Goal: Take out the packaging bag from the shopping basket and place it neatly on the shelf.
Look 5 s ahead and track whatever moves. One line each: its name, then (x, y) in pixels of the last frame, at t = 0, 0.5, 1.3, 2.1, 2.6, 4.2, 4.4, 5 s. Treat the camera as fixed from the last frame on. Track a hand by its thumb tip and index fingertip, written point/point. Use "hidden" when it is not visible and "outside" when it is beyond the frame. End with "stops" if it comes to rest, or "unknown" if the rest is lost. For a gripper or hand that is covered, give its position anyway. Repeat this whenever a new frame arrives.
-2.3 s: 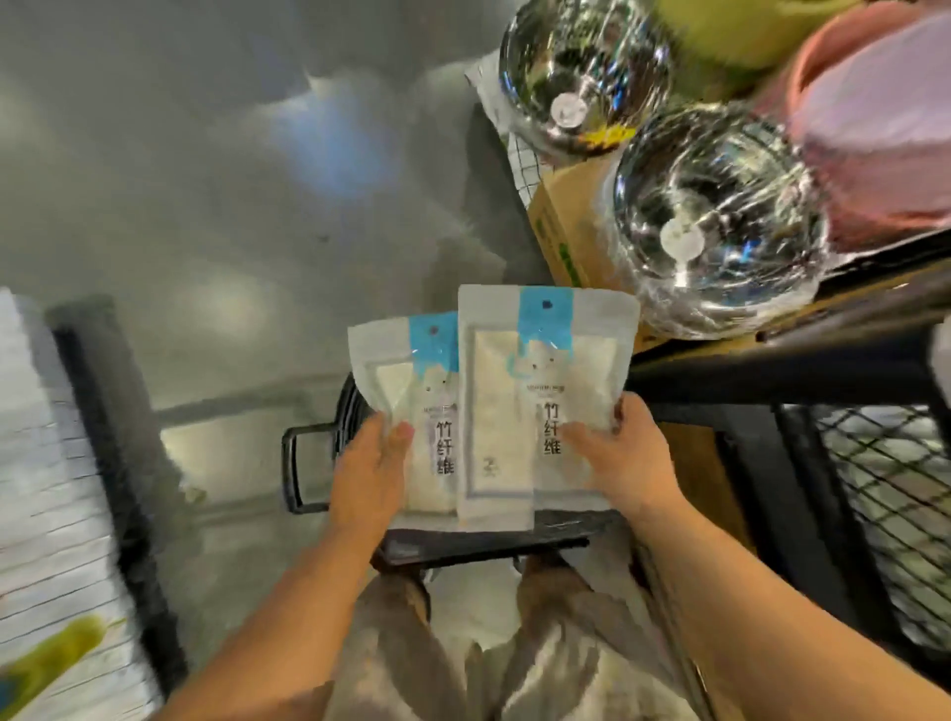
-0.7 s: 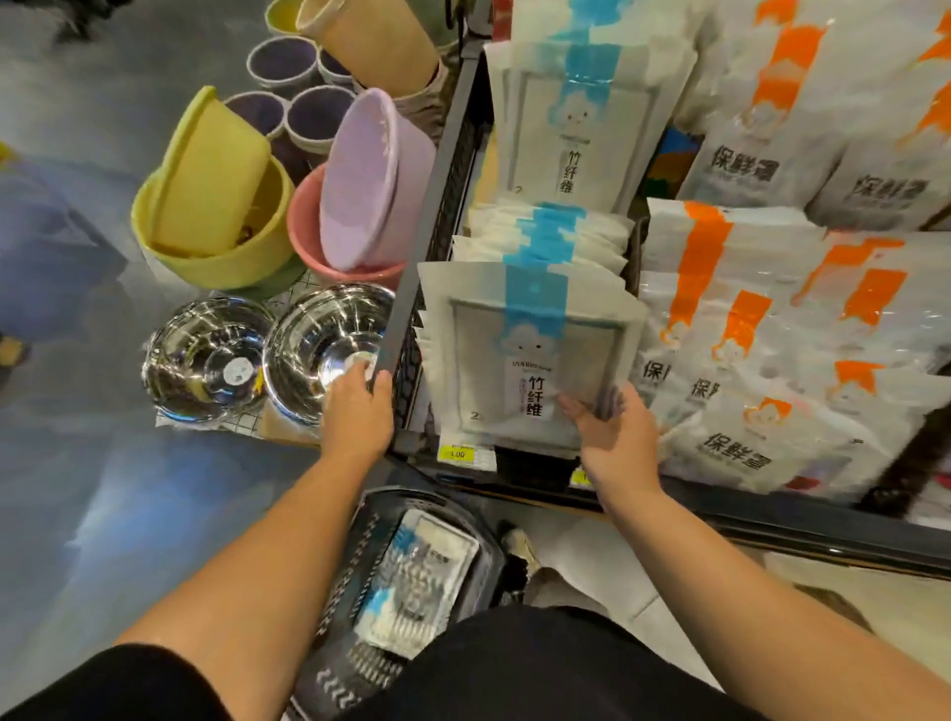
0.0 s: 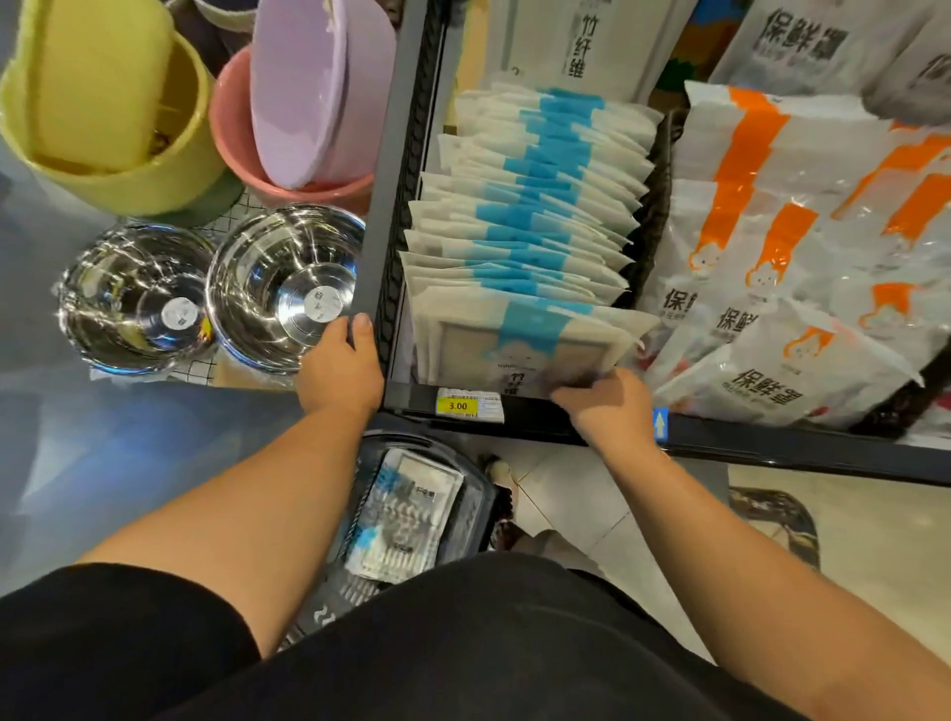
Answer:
white and blue bamboo cloth packet: (528, 351) (526, 369) (528, 328) (534, 353) stops
white and blue bamboo cloth packet: (391, 547) (391, 547) (391, 547) (391, 547) (391, 547) (389, 552) (385, 556) (373, 570)
left hand: (356, 315)/(357, 342) (358, 313)/(358, 343) (356, 318)/(359, 348) (363, 352)/(325, 340) (204, 647)/(125, 646) (401, 550)/(394, 574) (391, 572)/(387, 579) (376, 593)/(371, 588)
right hand: (553, 389)/(564, 395) (614, 378)/(643, 378) (455, 324)/(466, 327) (438, 401)/(442, 389) (309, 523)/(285, 465) (430, 496)/(424, 452) (429, 490)/(431, 468) (415, 490)/(412, 481)

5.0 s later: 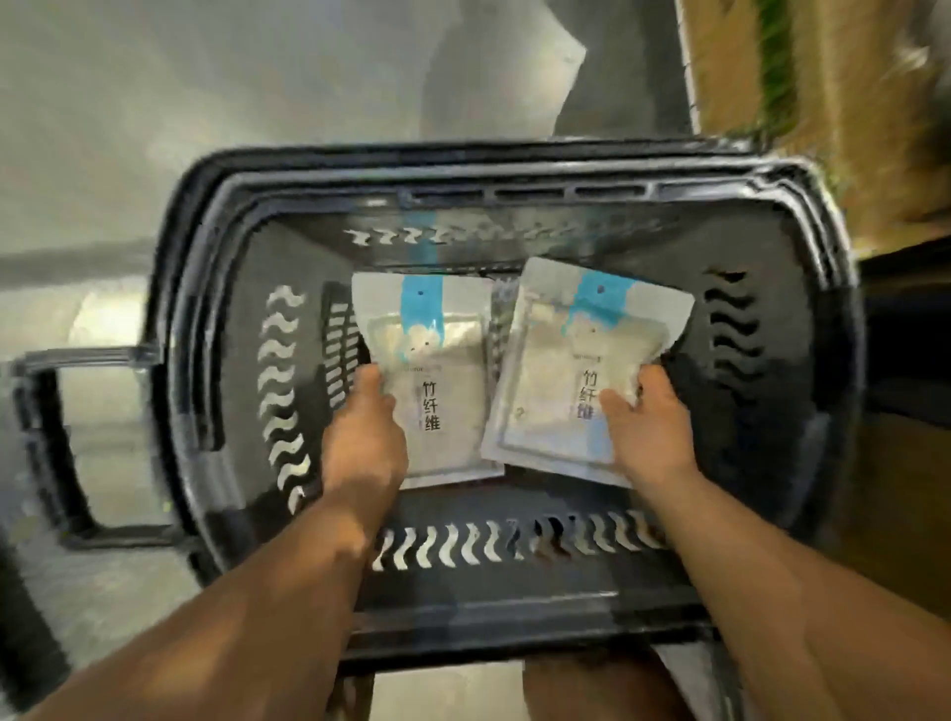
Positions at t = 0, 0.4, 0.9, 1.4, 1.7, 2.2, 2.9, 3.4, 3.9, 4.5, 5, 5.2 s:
white and blue bamboo cloth packet: (426, 378) (390, 528) hidden hidden hidden hidden hidden hidden hidden hidden hidden hidden
white and blue bamboo cloth packet: (582, 373) (820, 490) hidden hidden hidden hidden hidden hidden hidden hidden hidden hidden
left hand: (379, 398)/(381, 381) (190, 616)/(179, 631) unknown
right hand: (612, 395)/(618, 378) outside unknown

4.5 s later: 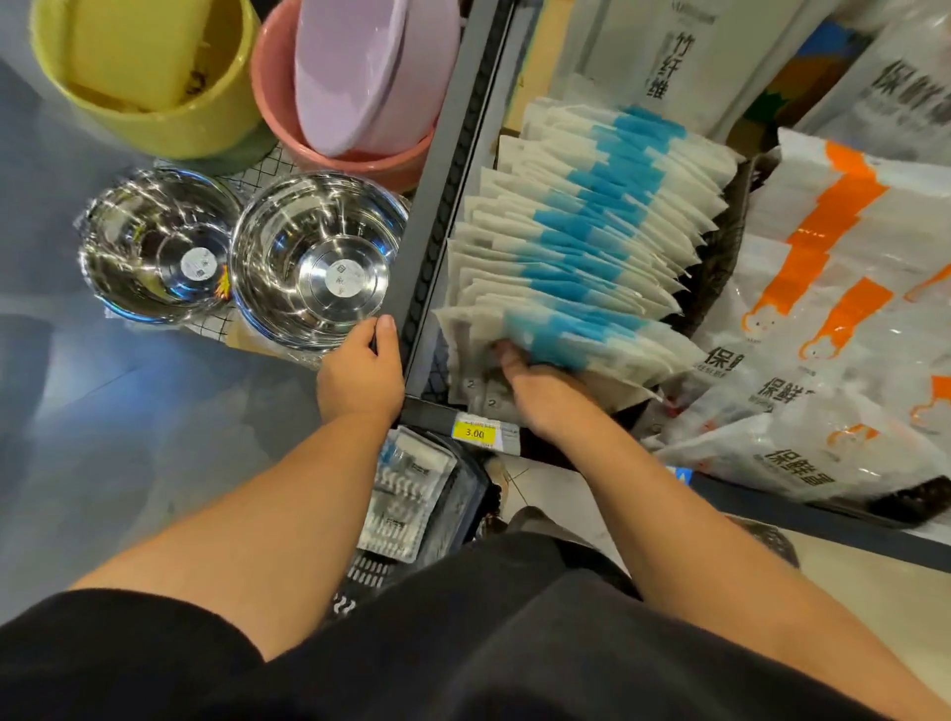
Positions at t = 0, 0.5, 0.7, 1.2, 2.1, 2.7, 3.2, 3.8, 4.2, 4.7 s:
white and blue bamboo cloth packet: (547, 366) (539, 388) (536, 398) stops
white and blue bamboo cloth packet: (394, 526) (394, 526) (394, 526) (394, 526) (394, 526) (394, 526) (387, 527) (379, 528) (345, 572) outside
white and blue bamboo cloth packet: (416, 467) (416, 467) (416, 467) (416, 467) (416, 467) (416, 467) (410, 462) (402, 467) (381, 486) (279, 602)
left hand: (378, 317)/(390, 344) (377, 315)/(385, 342) (378, 315)/(382, 328) (360, 419)/(312, 379) (282, 656)/(237, 650) (377, 539)/(349, 543) unknown
right hand: (498, 339)/(514, 351) (462, 414)/(467, 407) (480, 453)/(471, 423) (464, 460)/(460, 412) (364, 540)/(338, 513) (412, 487)/(395, 464) (423, 471)/(414, 440) (409, 462)/(411, 454) (387, 478)/(376, 473) (296, 588)/(278, 575)

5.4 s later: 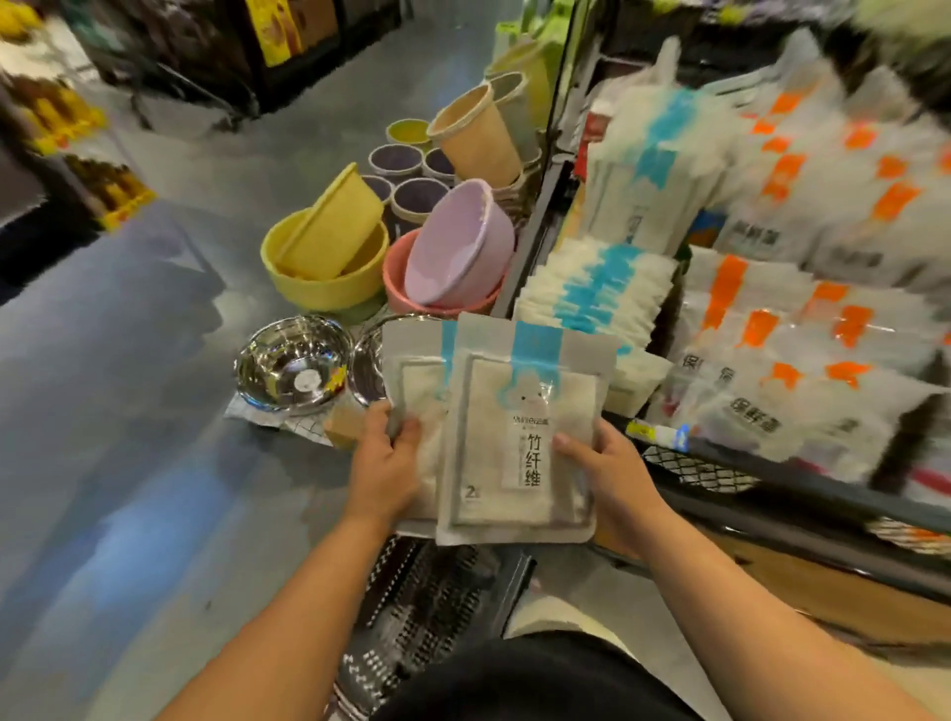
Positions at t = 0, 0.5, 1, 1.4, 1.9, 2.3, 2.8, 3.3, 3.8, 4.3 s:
white and blue bamboo cloth packet: (426, 424) (580, 332) (587, 309) (609, 295) (582, 305) (588, 288) stops
white and blue bamboo cloth packet: (523, 431) (599, 355) (599, 342) (621, 328) (586, 345) (573, 350) (572, 329) (576, 341) (579, 357) (582, 348)
left hand: (415, 418)/(416, 412) (496, 338)/(507, 346) (482, 340)/(473, 357) stops
right hand: (556, 441)/(555, 423) (615, 376)/(629, 358) (630, 373)/(634, 357) (642, 350)/(655, 362) (606, 367)/(607, 355) (555, 424)/(554, 374) (560, 381)/(570, 336) (560, 382)/(567, 384) (557, 396)/(550, 392) (553, 361)/(541, 391)

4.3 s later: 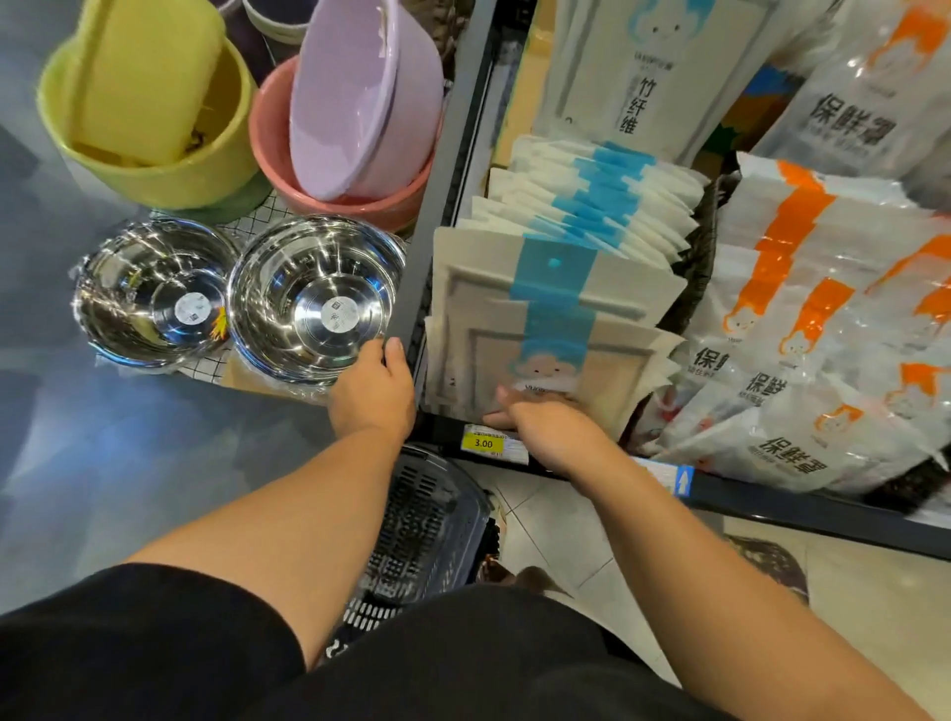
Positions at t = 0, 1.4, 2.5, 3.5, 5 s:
white and blue bamboo cloth packet: (547, 367) (535, 379) (541, 382) (560, 389) hidden
left hand: (388, 338)/(384, 356) (385, 340)/(388, 361) (387, 340)/(393, 362) (454, 141)/(440, 146) (488, 28)/(469, 57)
right hand: (502, 383)/(485, 419) (564, 392)/(531, 387) (555, 404)/(531, 394) (596, 154)/(606, 113) outside

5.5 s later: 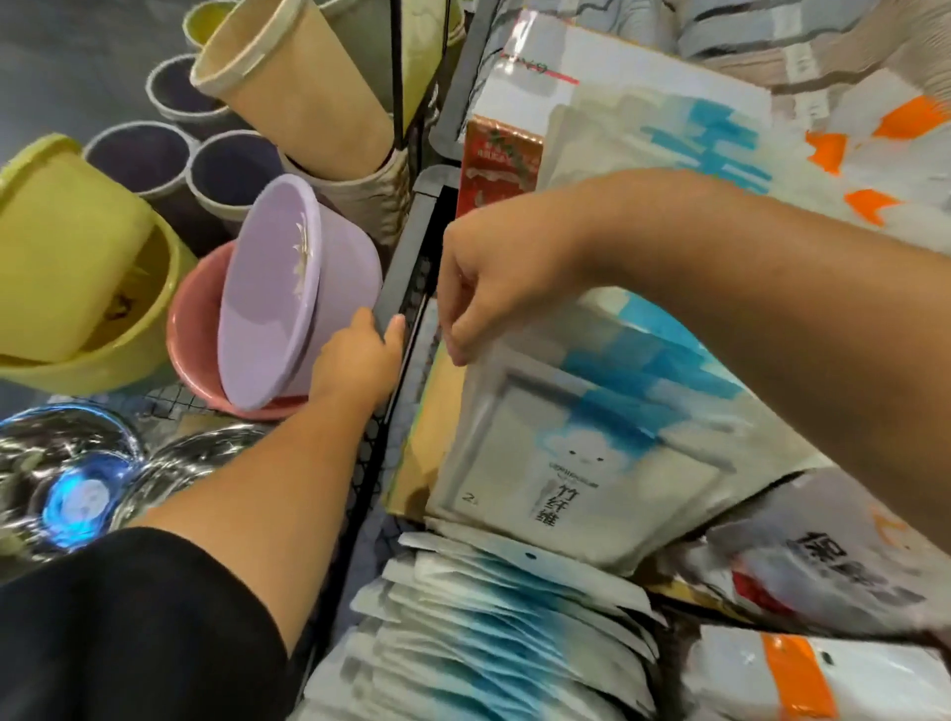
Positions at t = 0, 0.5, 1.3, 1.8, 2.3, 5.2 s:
left hand: (392, 320)/(368, 333) (371, 413)/(342, 406) (297, 553)/(292, 535) (293, 553)/(289, 553) (294, 551)/(293, 562) (298, 551)/(286, 573)
right hand: (433, 354)/(447, 359) (442, 577)/(431, 559) outside outside outside outside/(352, 656)

